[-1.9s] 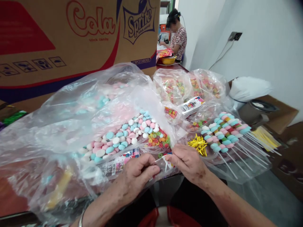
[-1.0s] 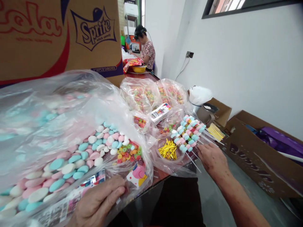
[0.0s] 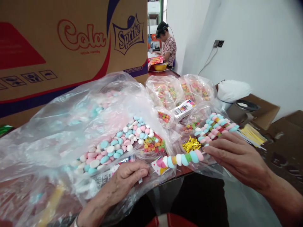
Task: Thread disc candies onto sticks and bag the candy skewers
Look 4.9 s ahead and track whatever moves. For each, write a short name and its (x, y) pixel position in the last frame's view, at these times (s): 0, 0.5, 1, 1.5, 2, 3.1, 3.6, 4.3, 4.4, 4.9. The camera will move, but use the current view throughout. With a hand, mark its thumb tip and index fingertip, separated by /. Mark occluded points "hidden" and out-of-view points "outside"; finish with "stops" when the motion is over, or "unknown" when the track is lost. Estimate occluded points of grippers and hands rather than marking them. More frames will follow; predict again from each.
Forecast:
printed clear candy wrapper: (154, 170) (156, 181) (155, 174) (161, 185) (155, 193) (145, 204) (146, 183) (147, 153) (144, 155) (129, 165)
pastel candy skewer: (183, 160) (173, 169) (169, 163) (161, 187) (155, 197) (146, 204) (146, 185) (138, 173) (136, 171) (131, 164)
left hand: (148, 170)/(148, 182) (158, 184)/(159, 195) (162, 180)/(161, 178) (174, 185)/(171, 183) (161, 161)/(165, 174) (158, 177)/(161, 185) (157, 165)/(155, 180) (151, 151)/(152, 156) (150, 151)/(153, 157) (139, 143)/(135, 149)
right hand: (213, 155)/(203, 153) (197, 156)/(189, 157) (191, 148)/(188, 154) (174, 161)/(178, 166) (164, 162)/(152, 151) (156, 176)/(152, 175) (161, 156)/(157, 162) (151, 146)/(159, 152) (154, 143)/(160, 150) (192, 143)/(188, 145)

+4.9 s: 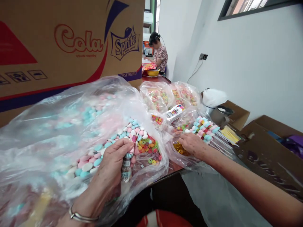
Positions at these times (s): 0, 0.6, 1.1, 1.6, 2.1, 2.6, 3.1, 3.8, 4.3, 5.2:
printed clear candy wrapper: (127, 164) (135, 162) (142, 160) (138, 161) (138, 163) (136, 166) (134, 159) (130, 161) (129, 164) (106, 188)
pastel candy skewer: (127, 164) (135, 162) (142, 160) (138, 161) (138, 163) (136, 166) (134, 159) (130, 161) (129, 164) (106, 188)
gold twist tie: hidden hidden hidden hidden hidden hidden hidden (181, 139) (133, 144) hidden
left hand: (136, 144)/(132, 149) (144, 146)/(141, 153) (150, 145)/(147, 152) (147, 147)/(144, 155) (147, 148)/(144, 157) (145, 151)/(142, 159) (142, 145)/(140, 153) (140, 146)/(138, 151) (136, 146)/(135, 152) (128, 179)/(131, 180)
right hand: (183, 143)/(179, 145) (184, 140)/(177, 139) (187, 137)/(182, 139) (179, 151)/(178, 153) (183, 135)/(177, 136) (180, 139)/(174, 140) (180, 138)/(175, 138) (184, 133)/(180, 135) (137, 143)/(137, 151) (127, 176)/(127, 179)

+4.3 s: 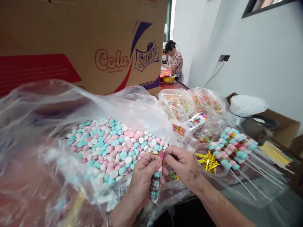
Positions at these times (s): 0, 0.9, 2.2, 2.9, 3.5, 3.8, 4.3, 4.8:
printed clear candy wrapper: (156, 178) (135, 202) (119, 172) hidden hidden hidden hidden hidden
pastel candy skewer: (156, 178) (135, 202) (119, 172) hidden hidden hidden hidden hidden
printed clear candy wrapper: hidden hidden hidden (130, 194) (142, 182) (158, 178) (169, 176) hidden
left hand: (163, 159)/(161, 165) (156, 196)/(160, 197) (125, 180)/(124, 173) unknown
right hand: (163, 156)/(163, 164) (155, 192)/(154, 195) (122, 199)/(122, 211) (165, 185)/(163, 193) (168, 180)/(164, 178) (164, 174)/(162, 179) (177, 163)/(186, 174) (220, 154)/(219, 160)

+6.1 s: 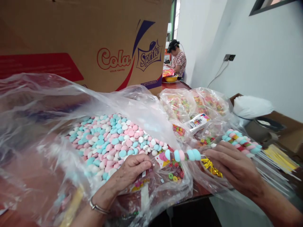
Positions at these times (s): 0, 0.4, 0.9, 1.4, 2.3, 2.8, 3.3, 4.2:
printed clear candy wrapper: (155, 164) (158, 170) (153, 168) (152, 171) (151, 177) (151, 171) (149, 175) (148, 175)
pastel candy skewer: (181, 155) (172, 163) (166, 162) (165, 167) (162, 172) (161, 167) (160, 168) (158, 168)
left hand: (152, 163)/(152, 172) (153, 168)/(150, 177) (149, 167)/(146, 175) (148, 168)/(143, 176) (147, 175)/(142, 182) (147, 170)/(143, 178) (147, 177)/(141, 182) (146, 177)/(140, 179)
right hand: (212, 160)/(204, 157) (202, 156)/(194, 156) (194, 153)/(192, 159) (193, 155)/(192, 161) (190, 157)/(186, 162) (188, 156)/(189, 165) (187, 155)/(186, 163) (183, 157)/(185, 165)

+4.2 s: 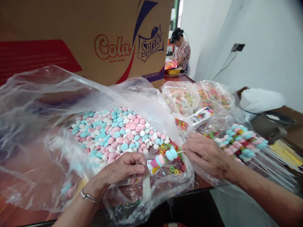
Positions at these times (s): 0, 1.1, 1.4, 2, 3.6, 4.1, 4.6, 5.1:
printed clear candy wrapper: (149, 168) (158, 171) (156, 170) (147, 157) (150, 183) (148, 153) (143, 161) (145, 166)
pastel candy skewer: (160, 161) (155, 174) (153, 173) (147, 158) (150, 183) (148, 153) (143, 161) (145, 166)
left hand: (147, 169)/(142, 171) (165, 180)/(167, 174) (171, 160)/(169, 165) (154, 139)/(153, 150) unknown
right hand: (186, 151)/(187, 159) (174, 165)/(181, 173) (170, 154)/(169, 156) (156, 154)/(156, 132) (171, 170)/(168, 166) (211, 149)/(206, 154) (213, 146)/(205, 147) (155, 149)/(155, 158)

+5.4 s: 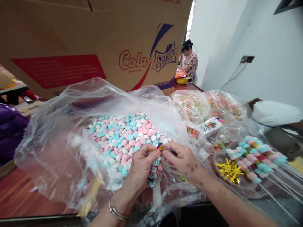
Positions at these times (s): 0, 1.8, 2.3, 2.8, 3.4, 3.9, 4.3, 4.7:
printed clear candy wrapper: (154, 168) (150, 161) (84, 174) hidden hidden hidden hidden hidden
pastel candy skewer: (154, 168) (150, 163) (84, 174) hidden hidden hidden hidden hidden
printed clear candy wrapper: (144, 178) (144, 178) (144, 178) (144, 178) (144, 178) (144, 178) (152, 174) (165, 171)
left hand: (163, 150)/(158, 153) (122, 157)/(144, 175) (109, 177)/(103, 170) unknown
right hand: (165, 153)/(163, 158) (157, 157)/(157, 164) (153, 184)/(154, 193) (175, 176)/(177, 185) (176, 180)/(178, 190) (167, 177)/(169, 186) (161, 177)/(161, 173) (173, 168)/(173, 175)

